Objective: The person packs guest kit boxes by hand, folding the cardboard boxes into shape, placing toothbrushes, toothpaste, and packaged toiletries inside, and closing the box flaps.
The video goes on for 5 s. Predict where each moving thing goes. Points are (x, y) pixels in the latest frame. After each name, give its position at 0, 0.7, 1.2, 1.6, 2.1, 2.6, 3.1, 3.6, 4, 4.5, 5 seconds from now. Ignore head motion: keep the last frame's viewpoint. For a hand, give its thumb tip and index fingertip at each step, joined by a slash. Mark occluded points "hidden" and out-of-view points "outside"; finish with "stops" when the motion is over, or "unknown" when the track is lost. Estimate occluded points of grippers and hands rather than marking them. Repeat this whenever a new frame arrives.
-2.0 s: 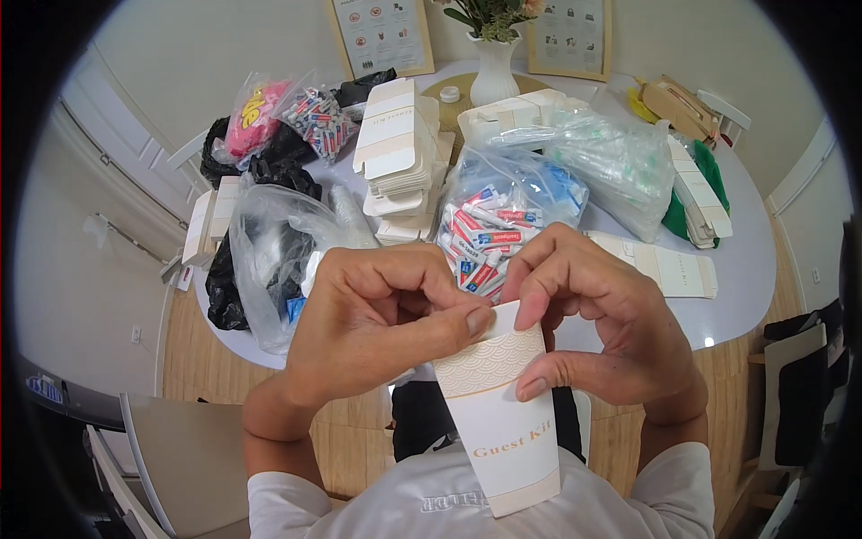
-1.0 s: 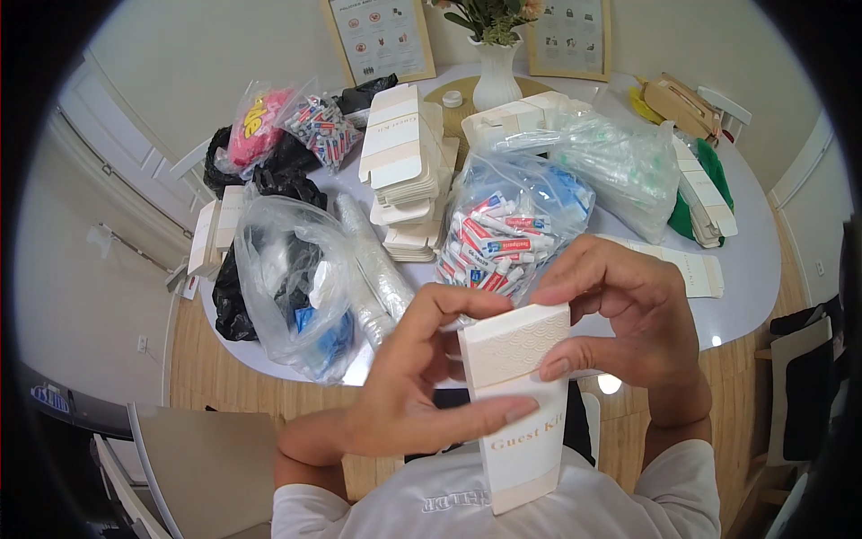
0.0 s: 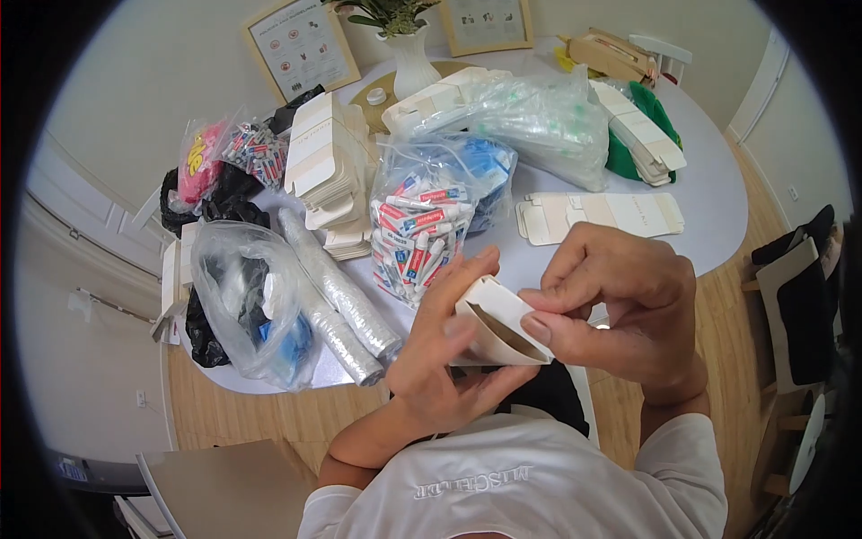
white Guest Kit cardboard box: (498, 330) (492, 304) (477, 291) (469, 286) (484, 315) (491, 312) (471, 301) (564, 268) (527, 154) (337, 263) (339, 257)
left hand: (542, 361)/(489, 301) (540, 340)/(504, 326) (526, 331)/(492, 310) (517, 321)/(483, 298) (528, 349)/(484, 340) (539, 346)/(498, 343) (528, 333)/(494, 321) (581, 312)/(545, 217) (586, 281)/(458, 189) (285, 216)/(331, 186) (269, 199)/(325, 168)
right hand: (537, 327)/(535, 313) (518, 302)/(529, 297) (501, 311)/(501, 294) (495, 301)/(486, 281) (522, 314)/(530, 308) (527, 322)/(549, 322) (502, 359)/(514, 320) (585, 282)/(573, 222) (633, 215)/(631, 163) (411, 289)/(411, 223) (432, 278)/(421, 270)

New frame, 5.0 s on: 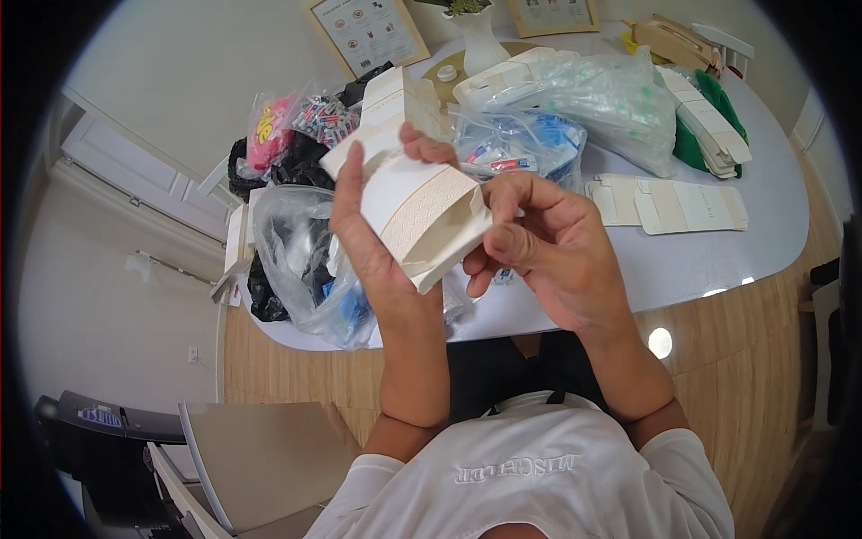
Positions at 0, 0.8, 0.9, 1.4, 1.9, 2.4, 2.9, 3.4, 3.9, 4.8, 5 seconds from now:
white Guest Kit cardboard box: (408, 205) (406, 171) (408, 171) (412, 163) (405, 152) (385, 165) (389, 162) (396, 161) (373, 162) (349, 175) (332, 183)
left hand: (342, 151)/(398, 126) (410, 148)/(437, 104) (417, 152)/(451, 107) (421, 147)/(440, 104) (427, 142)/(438, 132) (381, 132)/(403, 118) (387, 127)/(422, 114) (413, 126)/(449, 116) (375, 130)/(424, 117) (370, 143)/(400, 107) (314, 152)/(333, 119)
right hand: (498, 225)/(488, 220) (483, 210)/(486, 171) (482, 213)/(483, 177) (462, 233)/(466, 190) (460, 199)/(453, 182) (477, 207)/(469, 141) (464, 184)/(487, 154) (469, 179)/(494, 154) (429, 249)/(445, 192) (464, 207)/(462, 168) (450, 209)/(444, 170)

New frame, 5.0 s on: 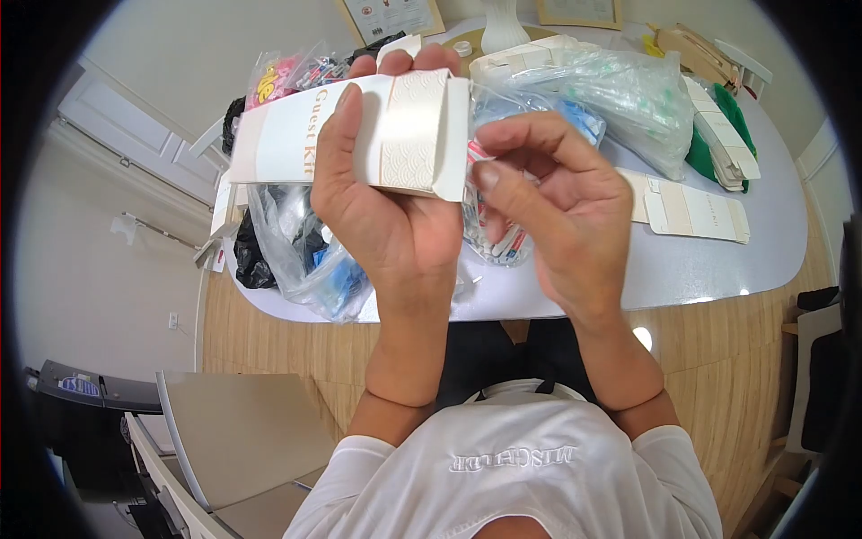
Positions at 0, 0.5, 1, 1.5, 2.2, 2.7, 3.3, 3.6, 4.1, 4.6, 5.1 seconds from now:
white Guest Kit cardboard box: (353, 132) (353, 140) (375, 141) (400, 130) (387, 128) (368, 134) (369, 133) (367, 134) (367, 149) (373, 157) (345, 145)
left hand: (339, 93)/(362, 63) (349, 96)/(369, 77) (374, 113)/(395, 91) (410, 113)/(441, 88) (402, 121)/(434, 94) (373, 119)/(403, 88) (393, 110)/(420, 81) (382, 114)/(413, 86) (370, 135)/(405, 91) (381, 141)/(421, 105) (364, 132)/(402, 98)
right hand: (487, 176)/(485, 133) (452, 217)/(463, 181) (460, 227)/(462, 191) (463, 217)/(517, 144) (452, 223)/(474, 163) (459, 204)/(478, 122) (467, 207)/(492, 114) (457, 223)/(486, 113) (464, 220)/(500, 152) (473, 201)/(512, 148) (462, 225)/(486, 155)

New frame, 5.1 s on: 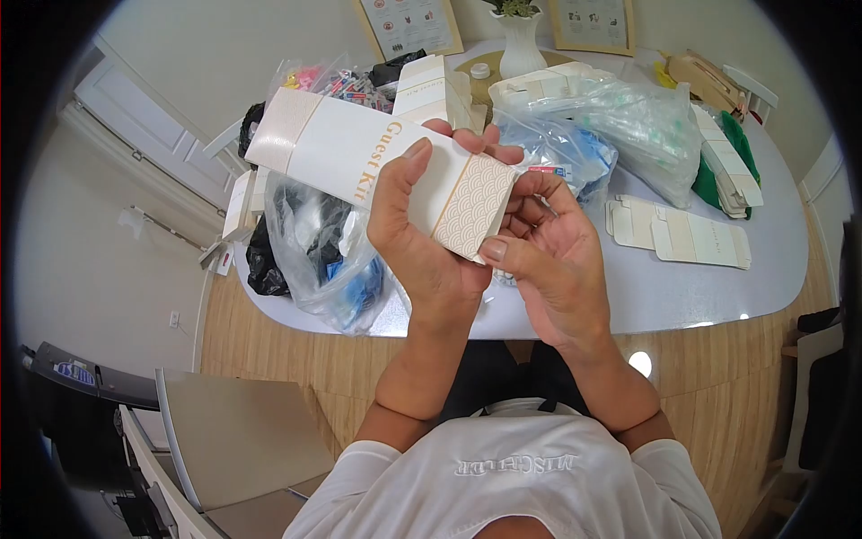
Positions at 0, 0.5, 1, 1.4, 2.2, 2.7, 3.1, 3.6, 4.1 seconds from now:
white Guest Kit cardboard box: (384, 164) (407, 166) (397, 186) (408, 189) (412, 192) (394, 202) (415, 202) stops
left hand: (405, 154)/(440, 124) (421, 143)/(448, 121) (377, 148)/(393, 127) (384, 153)/(402, 133) (382, 155)/(402, 136) (368, 168)/(380, 141) (387, 165)/(401, 151) stops
right hand: (490, 249)/(512, 183) (508, 254)/(536, 191) (509, 237)/(522, 180) (511, 229)/(534, 181) (525, 216)/(527, 179) (520, 217)/(520, 179) (527, 229)/(529, 183) (522, 238)/(527, 191) (516, 232)/(528, 189)

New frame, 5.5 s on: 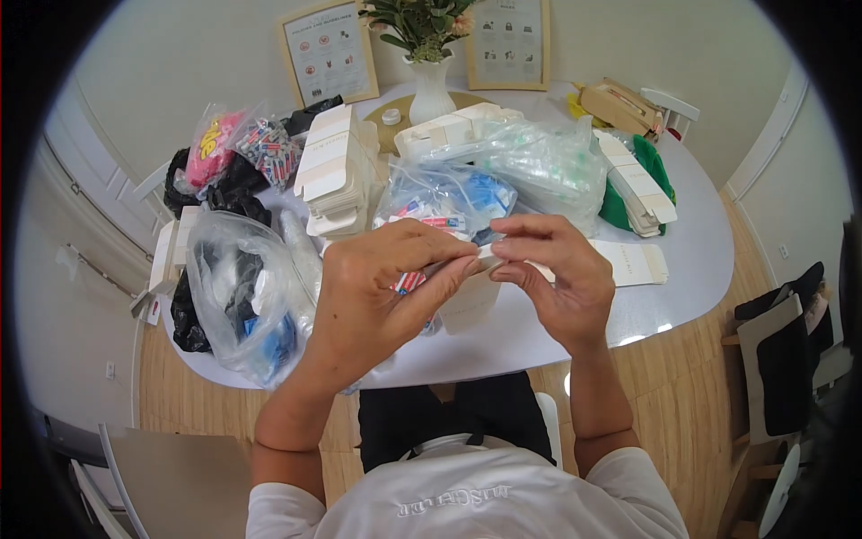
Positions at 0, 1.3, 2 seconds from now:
white Guest Kit cardboard box: (469, 286) (491, 268) (486, 291)
left hand: (464, 268)/(467, 244) (486, 300)/(492, 241) (527, 311)/(448, 265)

